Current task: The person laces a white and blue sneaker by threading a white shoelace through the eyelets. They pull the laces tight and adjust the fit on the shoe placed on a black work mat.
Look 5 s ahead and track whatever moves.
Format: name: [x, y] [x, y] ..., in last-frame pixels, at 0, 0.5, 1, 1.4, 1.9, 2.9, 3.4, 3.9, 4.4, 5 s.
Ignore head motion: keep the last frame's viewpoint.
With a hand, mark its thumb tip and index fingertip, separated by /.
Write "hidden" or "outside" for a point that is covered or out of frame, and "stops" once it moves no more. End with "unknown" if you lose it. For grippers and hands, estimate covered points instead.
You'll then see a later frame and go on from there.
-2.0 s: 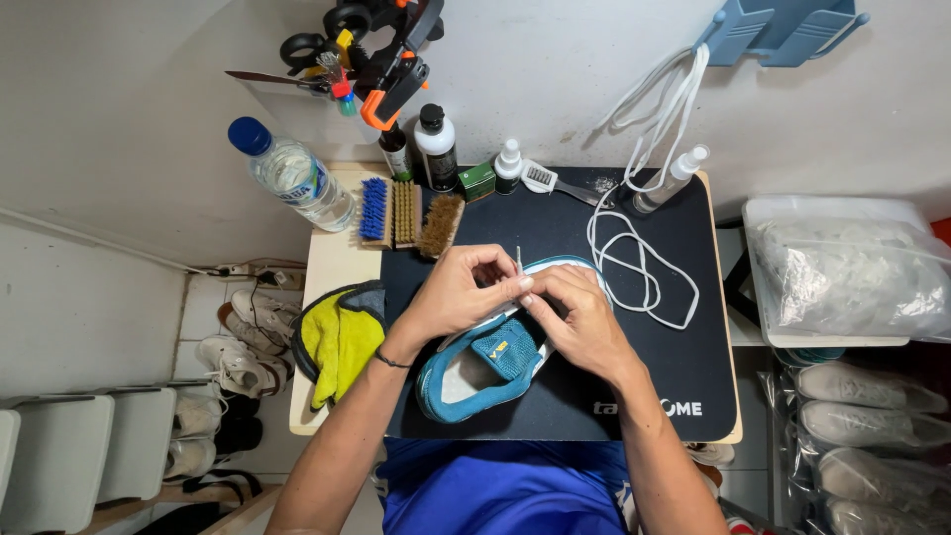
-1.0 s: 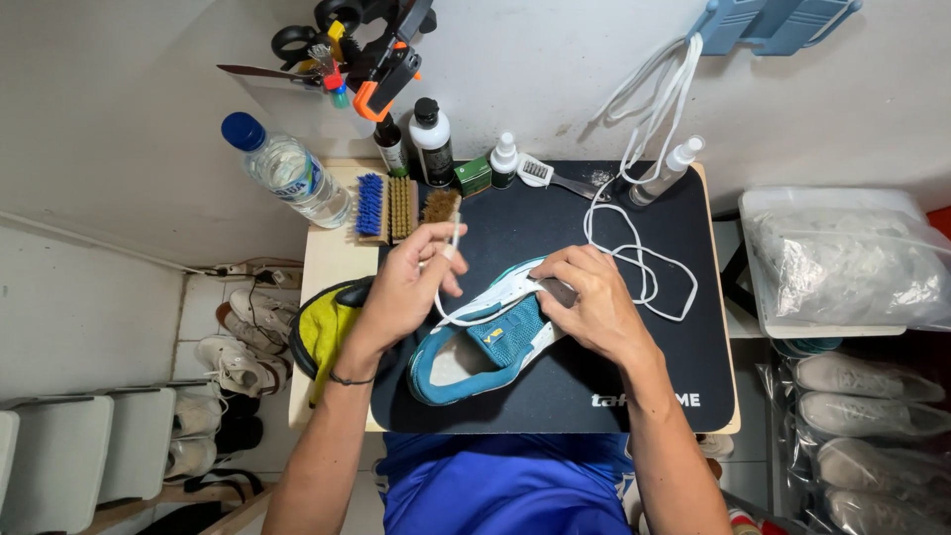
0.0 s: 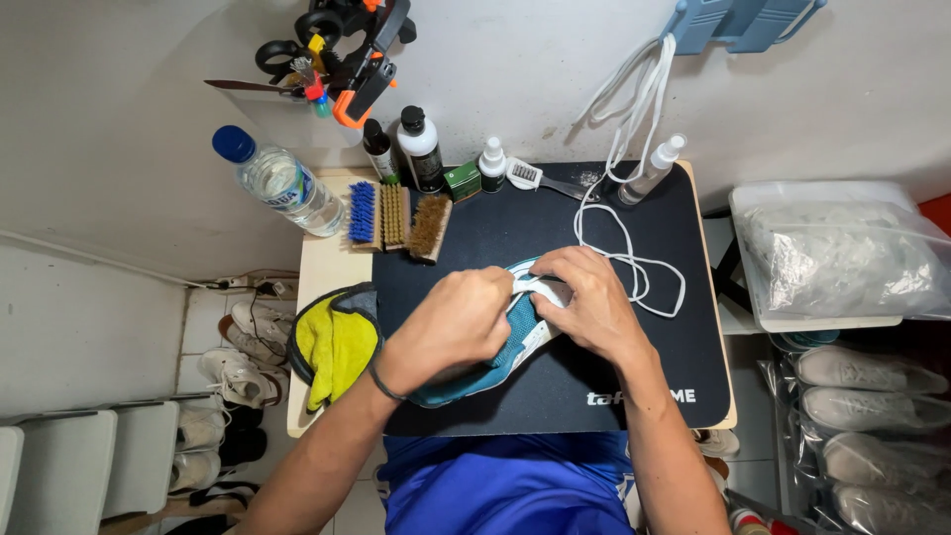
white and blue sneaker: [513, 333] [503, 330] [512, 331] [516, 330] [515, 331] [493, 329] [503, 322] stops
white shoelace: [525, 287] [497, 305] [523, 286] [528, 281] [530, 286] [512, 267] [521, 264] [517, 269] [516, 275] [523, 278]
left hand: [501, 310]/[495, 313] [459, 303]/[458, 312] [509, 320]/[507, 317] [507, 302]/[506, 309] [501, 303]/[497, 302] [457, 311]/[455, 322] [487, 309]/[481, 315] [486, 327]/[474, 334] [471, 333]/[456, 344] [453, 341]/[436, 354]
right hand: [532, 299]/[533, 276] [528, 293]/[534, 274] [540, 285]/[539, 284] [536, 285]/[536, 285] [535, 297]/[537, 290] [533, 259]/[534, 259] [538, 267]/[536, 267] [532, 265]/[537, 268] [524, 285]/[538, 286] [570, 312]/[571, 339]

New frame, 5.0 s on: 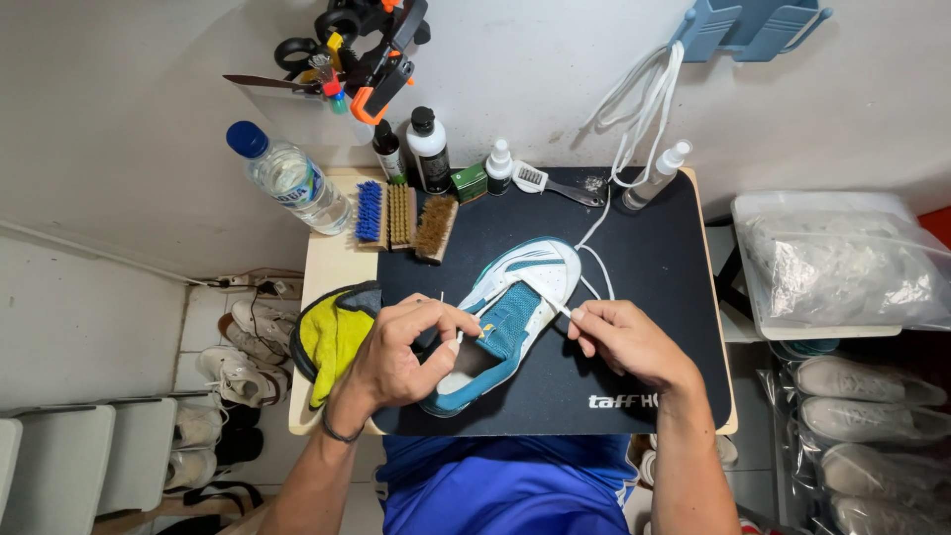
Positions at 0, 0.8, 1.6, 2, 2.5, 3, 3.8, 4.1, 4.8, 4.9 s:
white and blue sneaker: [504, 324] [502, 302] [498, 305] [500, 302] [519, 293] [509, 281] [508, 283] [509, 286] [501, 281] [501, 281]
white shoelace: [529, 279] [528, 254] [543, 257] [545, 270] [570, 281] [557, 271] [573, 303] [580, 305] [577, 280] [580, 272]
left hand: [460, 340]/[443, 353] [479, 272]/[476, 273] [479, 352]/[441, 287] [462, 318]/[469, 276] [468, 280]/[503, 252] [453, 268]/[489, 242] [460, 265]/[496, 244] [466, 261]/[502, 241] [571, 286]/[569, 266] [577, 289]/[569, 259]
right hand: [574, 315]/[575, 341] [556, 240]/[565, 239] [596, 263]/[584, 286] [598, 297]/[594, 306] [606, 342]/[613, 357] [567, 314]/[575, 302] [633, 322]/[647, 331] [635, 338]/[644, 342] [576, 283]/[573, 295] [580, 264]/[574, 275]

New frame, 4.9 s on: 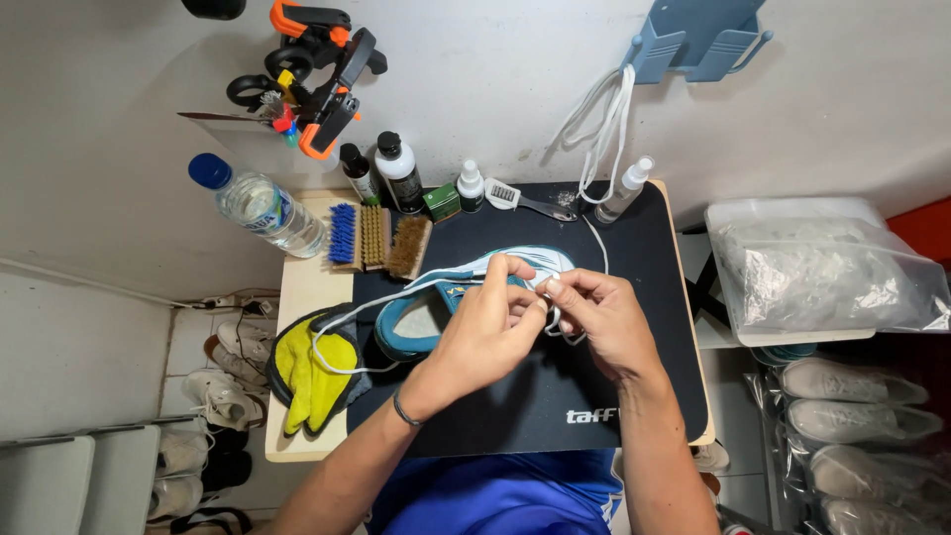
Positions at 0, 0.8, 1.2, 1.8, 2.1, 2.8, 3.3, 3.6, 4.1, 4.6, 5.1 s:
white shoelace: [542, 291] [561, 288] [565, 289] [575, 299] [570, 305] [570, 316] [555, 320] [556, 326] [556, 321] stops
left hand: [538, 309]/[531, 279] [549, 308]/[540, 306] [557, 313]/[547, 312] [559, 320]/[545, 319] [549, 318]/[545, 316] [553, 329]/[554, 336] [541, 317]/[553, 341] [545, 326]/[554, 351] [541, 330]/[552, 353] [533, 324]/[546, 346] [533, 329]/[545, 357]
right hand: [544, 282]/[539, 293] [576, 257]/[565, 269] [580, 271]/[571, 281] [598, 271]/[580, 277] [583, 284]/[570, 291] [584, 286]/[578, 295] [557, 308]/[553, 311] [564, 310]/[558, 307] [567, 300]/[560, 304] [583, 288]/[567, 291] [537, 329]/[534, 326]

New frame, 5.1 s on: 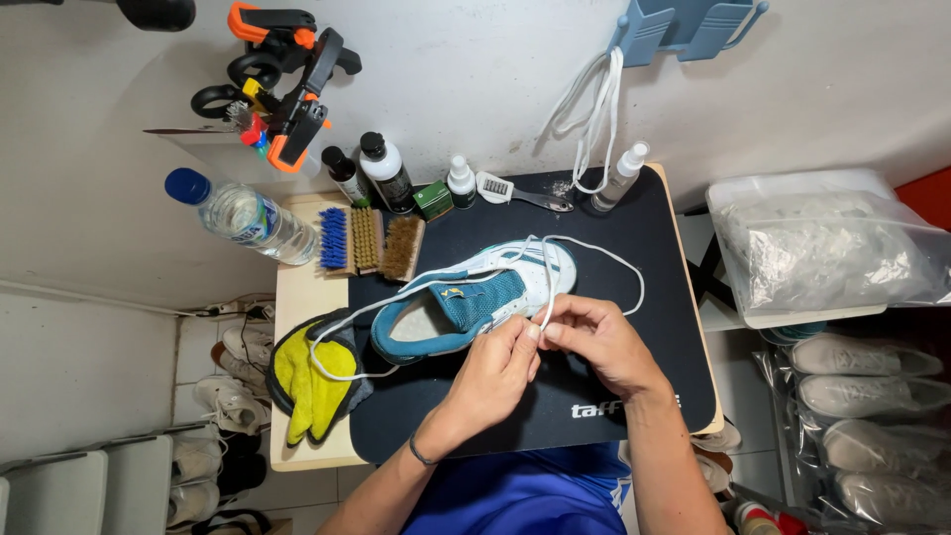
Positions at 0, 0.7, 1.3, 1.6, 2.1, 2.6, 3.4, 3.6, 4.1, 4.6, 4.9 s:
white shoelace: [547, 315] [551, 318] [552, 290] [554, 288] [548, 292] [540, 288] [514, 299] [505, 298] [528, 299] [536, 296] [510, 301]
left hand: [530, 326]/[544, 355] [532, 329]/[540, 357] [499, 301]/[506, 298] [516, 300]/[517, 296] [516, 303]/[511, 304] [512, 304]/[504, 303] [479, 306]/[464, 304] [447, 304]/[433, 301] [495, 302]/[490, 302] [501, 308]/[502, 302] [449, 308]/[436, 305]
right hand: [534, 326]/[532, 322] [533, 331]/[533, 329] [543, 301]/[542, 295] [545, 296]/[543, 293] [538, 302]/[538, 300] [532, 303]/[531, 302] [535, 304]/[534, 304] stops

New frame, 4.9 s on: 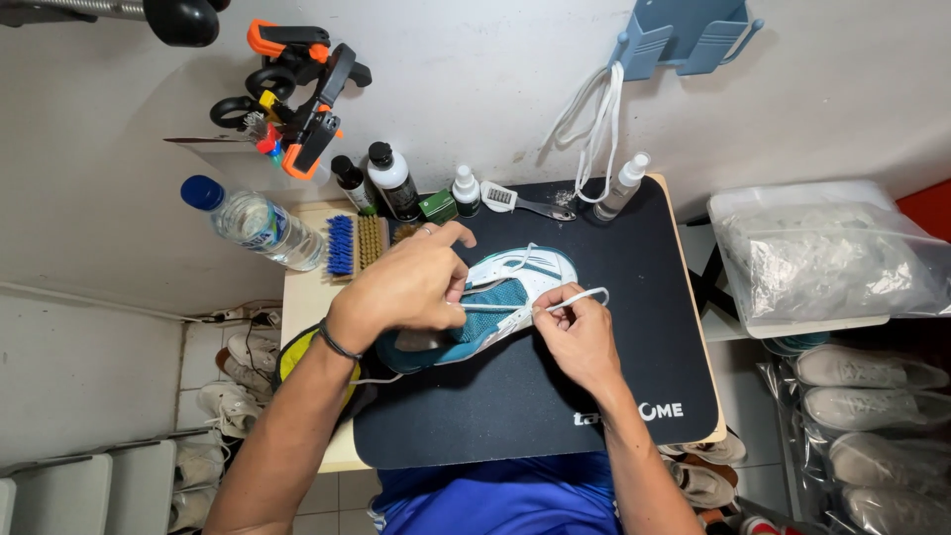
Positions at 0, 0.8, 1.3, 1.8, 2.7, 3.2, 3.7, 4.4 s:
left hand: [454, 314]/[441, 311] [474, 323]/[459, 321] [440, 303]/[425, 305] [495, 311]/[491, 307] [456, 323]/[439, 324] [474, 321]/[461, 321] [478, 316]/[465, 316] [483, 289]/[484, 286]
right hand: [538, 318]/[537, 316] [554, 291]/[559, 297] [547, 302]/[551, 312] [543, 303]/[550, 315] [548, 297]/[550, 310] [548, 298]/[550, 309] [545, 298]/[545, 305] [541, 297]/[543, 301]

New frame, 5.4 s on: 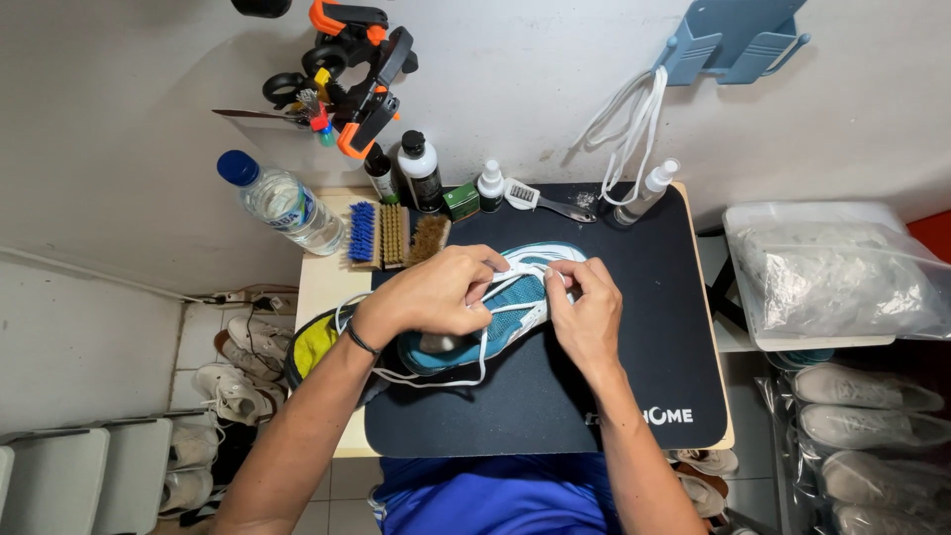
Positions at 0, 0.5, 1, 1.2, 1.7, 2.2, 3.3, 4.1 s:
white and blue sneaker: [493, 308] [492, 307] [493, 309] [494, 309] [499, 310] [499, 310] [518, 323] [519, 329]
white shoelace: [517, 281] [513, 277] [513, 277] [512, 280] [530, 283] [530, 279] [512, 317] [492, 341]
left hand: [482, 309]/[454, 303] [468, 306]/[448, 304] [459, 306]/[448, 312] [471, 314]/[455, 311] [510, 315]/[498, 315] [505, 316]/[490, 317] [480, 337]/[474, 299] [474, 365]/[454, 363]
right hand: [551, 273]/[550, 268] [539, 273]/[545, 288] [543, 269]/[548, 293] [549, 268]/[547, 291] [546, 286]/[558, 286] [556, 282]/[553, 292] [580, 260]/[585, 234] [509, 374]/[537, 378]

